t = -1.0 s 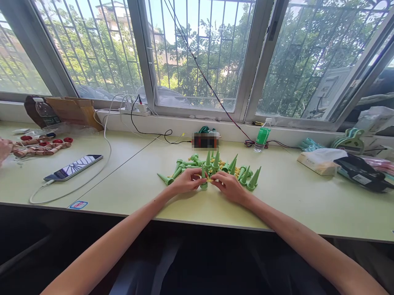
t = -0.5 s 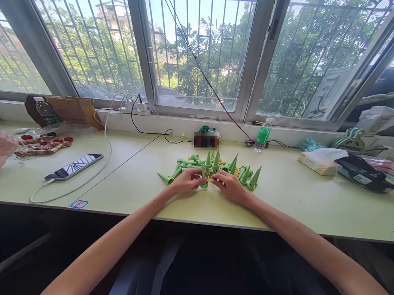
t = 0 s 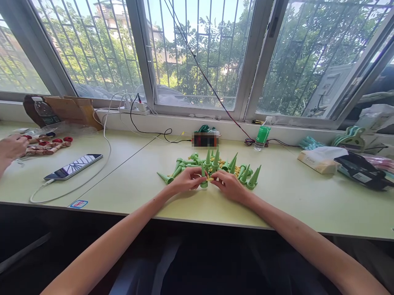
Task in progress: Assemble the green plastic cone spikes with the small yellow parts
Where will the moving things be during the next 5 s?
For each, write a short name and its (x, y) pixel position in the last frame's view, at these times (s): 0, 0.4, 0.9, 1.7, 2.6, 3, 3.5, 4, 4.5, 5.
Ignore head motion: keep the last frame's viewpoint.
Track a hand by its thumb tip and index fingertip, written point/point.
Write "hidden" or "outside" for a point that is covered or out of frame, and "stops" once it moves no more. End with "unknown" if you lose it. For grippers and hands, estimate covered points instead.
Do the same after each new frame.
right hand: (211, 181)/(210, 180) (211, 182)/(210, 179) (210, 184)/(209, 180) (211, 183)/(210, 185) (211, 183)/(212, 186) (211, 184)/(211, 183) (211, 184)/(212, 185) (211, 184)/(214, 187) (212, 184)/(216, 189) (211, 184)/(213, 184)

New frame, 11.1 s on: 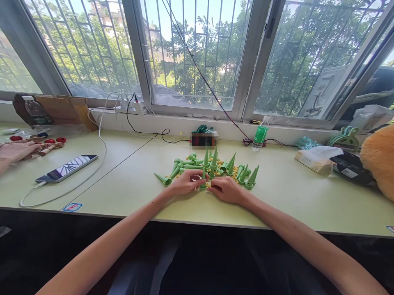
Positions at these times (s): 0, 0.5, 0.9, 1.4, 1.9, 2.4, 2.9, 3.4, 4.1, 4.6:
green plastic cone spike: (203, 180) (203, 180) (203, 180) (201, 179) (199, 176) (199, 175) (199, 175) stops
left hand: (209, 181)/(210, 181) (208, 181)/(208, 181) (207, 182)/(206, 182) (206, 177)/(202, 180) (203, 173)/(199, 177) (203, 174)/(200, 175) (203, 174)/(199, 176) (203, 174)/(199, 175) (202, 175)/(195, 178) (202, 175)/(196, 179)

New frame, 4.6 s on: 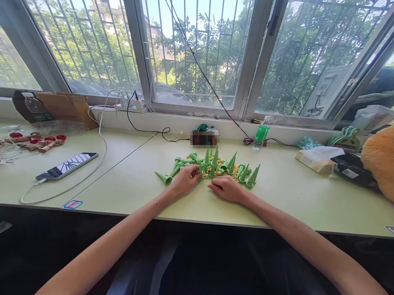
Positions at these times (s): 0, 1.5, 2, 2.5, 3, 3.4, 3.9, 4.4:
green plastic cone spike: (163, 177) (163, 177) (163, 177) (163, 177) (166, 177) (167, 178) (168, 177) (170, 182)
small yellow plastic part: hidden hidden hidden (224, 176) (217, 187) stops
left hand: (202, 174)/(197, 177) (208, 186)/(209, 189) (208, 185)/(207, 190) (200, 174)/(198, 179) (174, 163)/(166, 171) (174, 164)/(167, 173) (174, 165)/(167, 174) (178, 170)/(171, 179)
right hand: (209, 185)/(217, 191) (225, 174)/(229, 179) (224, 171)/(227, 174) (224, 176)/(227, 180) (217, 188)/(219, 193) stops

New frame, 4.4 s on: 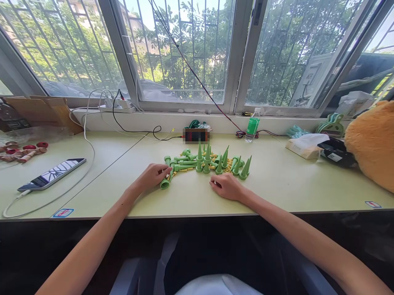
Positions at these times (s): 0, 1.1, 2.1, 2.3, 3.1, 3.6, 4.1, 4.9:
green plastic cone spike: (164, 182) (176, 180) (177, 184) (176, 183) (190, 173) stops
green plastic cone spike: (167, 162) (155, 170) stops
small yellow plastic part: (212, 182) (189, 180) (191, 181) (193, 180) (202, 174) stops
left hand: (172, 169)/(166, 178) (179, 170)/(174, 177) (182, 174)/(172, 183) (180, 173)/(178, 178) (191, 169)/(191, 157) (194, 169)/(191, 171) (195, 170)/(191, 171) (197, 172)/(196, 173)
right hand: (212, 183)/(214, 187) (190, 181)/(191, 182) (193, 181)/(194, 181) (195, 179)/(195, 181) (203, 175)/(204, 178) stops

